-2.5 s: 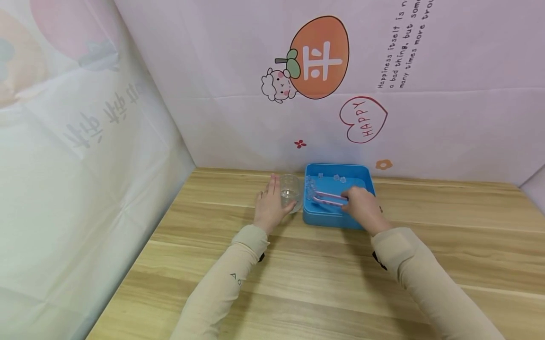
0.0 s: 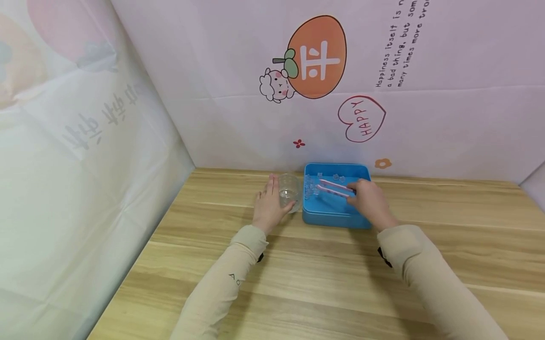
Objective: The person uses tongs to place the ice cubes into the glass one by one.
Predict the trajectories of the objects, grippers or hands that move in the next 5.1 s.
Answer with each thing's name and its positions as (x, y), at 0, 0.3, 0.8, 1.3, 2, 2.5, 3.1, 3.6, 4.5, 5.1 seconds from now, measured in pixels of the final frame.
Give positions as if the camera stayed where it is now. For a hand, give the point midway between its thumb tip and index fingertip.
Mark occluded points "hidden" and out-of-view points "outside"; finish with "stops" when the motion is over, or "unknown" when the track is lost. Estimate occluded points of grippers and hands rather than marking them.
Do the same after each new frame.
pink tongs: (338, 189) (336, 184) (321, 180) (310, 187) (310, 188) (313, 183) (328, 182) (331, 191) (329, 196) (331, 196)
clear ice cube: (321, 183) (318, 178) (302, 174) (290, 182) (288, 198) hidden hidden hidden hidden hidden
right hand: (353, 193) (351, 190) (337, 185) (326, 191) (325, 194) (329, 189) (343, 188) (345, 196) (345, 200) (346, 200)

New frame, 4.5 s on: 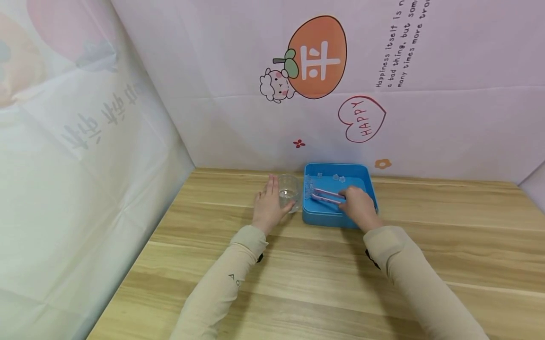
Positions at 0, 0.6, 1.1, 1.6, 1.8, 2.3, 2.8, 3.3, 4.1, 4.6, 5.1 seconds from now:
pink tongs: (330, 196) (331, 196) (337, 196) (337, 187) (332, 182) (318, 181) (312, 188) (312, 189) (315, 184) (330, 175) (346, 177)
clear ice cube: (313, 193) (315, 193) (320, 191) (319, 181) (313, 177) (298, 175) (292, 185) (291, 186) (289, 198) hidden hidden
right hand: (345, 200) (346, 201) (351, 199) (352, 193) (349, 189) (334, 186) (327, 194) (327, 195) (331, 190) (346, 181) (360, 183)

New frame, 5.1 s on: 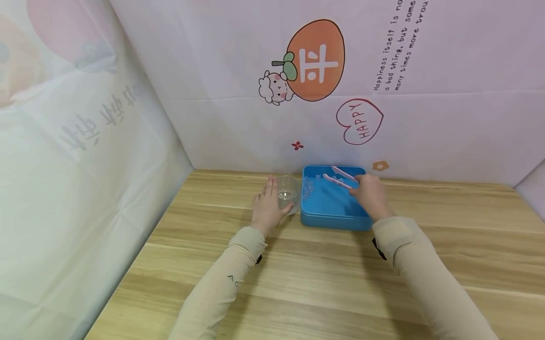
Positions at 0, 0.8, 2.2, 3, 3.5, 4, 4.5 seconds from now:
pink tongs: (344, 178) (348, 185) (337, 191) (338, 191) (342, 187) (338, 182) (324, 179)
clear ice cube: (340, 181) (340, 181) (324, 186) (324, 186) (326, 181) (321, 175) (306, 173)
right hand: (358, 185) (361, 194) (351, 195) (353, 195) (356, 193) (355, 189) (341, 186)

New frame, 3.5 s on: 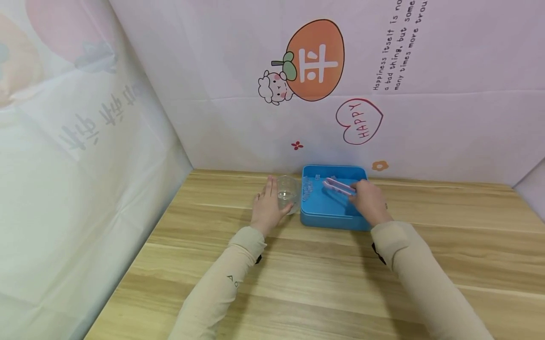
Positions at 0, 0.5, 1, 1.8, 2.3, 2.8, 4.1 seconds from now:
pink tongs: (341, 187) (338, 182) (323, 179) (310, 189) (310, 191) (312, 182) (342, 179)
clear ice cube: (326, 181) (321, 175) (305, 173) (291, 185) (287, 199) hidden hidden
right hand: (355, 193) (354, 188) (340, 186) (326, 194) (325, 196) (327, 188) (355, 187)

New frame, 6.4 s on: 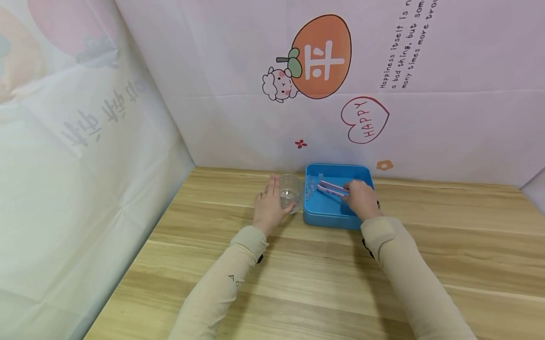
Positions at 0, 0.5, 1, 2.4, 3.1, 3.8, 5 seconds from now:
pink tongs: (335, 190) (337, 189) (341, 182) (312, 187) (313, 188) (328, 186) (325, 197)
clear ice cube: (320, 185) (322, 183) (324, 176) (292, 182) (290, 198) hidden hidden
right hand: (349, 193) (352, 192) (357, 187) (327, 193) (328, 194) (342, 192) (340, 202)

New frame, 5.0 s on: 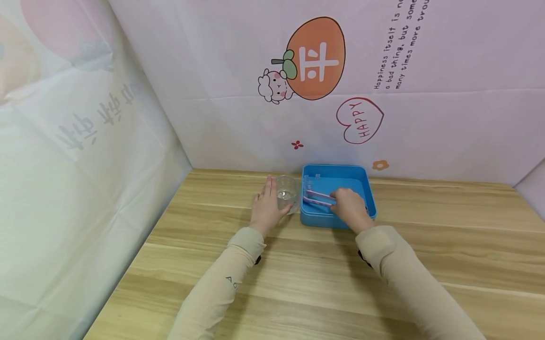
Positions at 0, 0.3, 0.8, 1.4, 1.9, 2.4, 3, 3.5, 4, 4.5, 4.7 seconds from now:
pink tongs: (322, 197) (322, 198) (325, 198) (333, 195) (334, 184) (326, 179) (314, 187) (312, 190) (312, 188) (319, 181) (325, 180)
clear ice cube: (307, 194) (307, 195) (309, 194) (316, 191) (317, 178) (307, 173) (294, 183) (292, 185) (287, 199) hidden hidden
right hand: (336, 202) (335, 202) (339, 202) (348, 199) (350, 190) (343, 186) (330, 192) (328, 195) (327, 194) (334, 188) (340, 187)

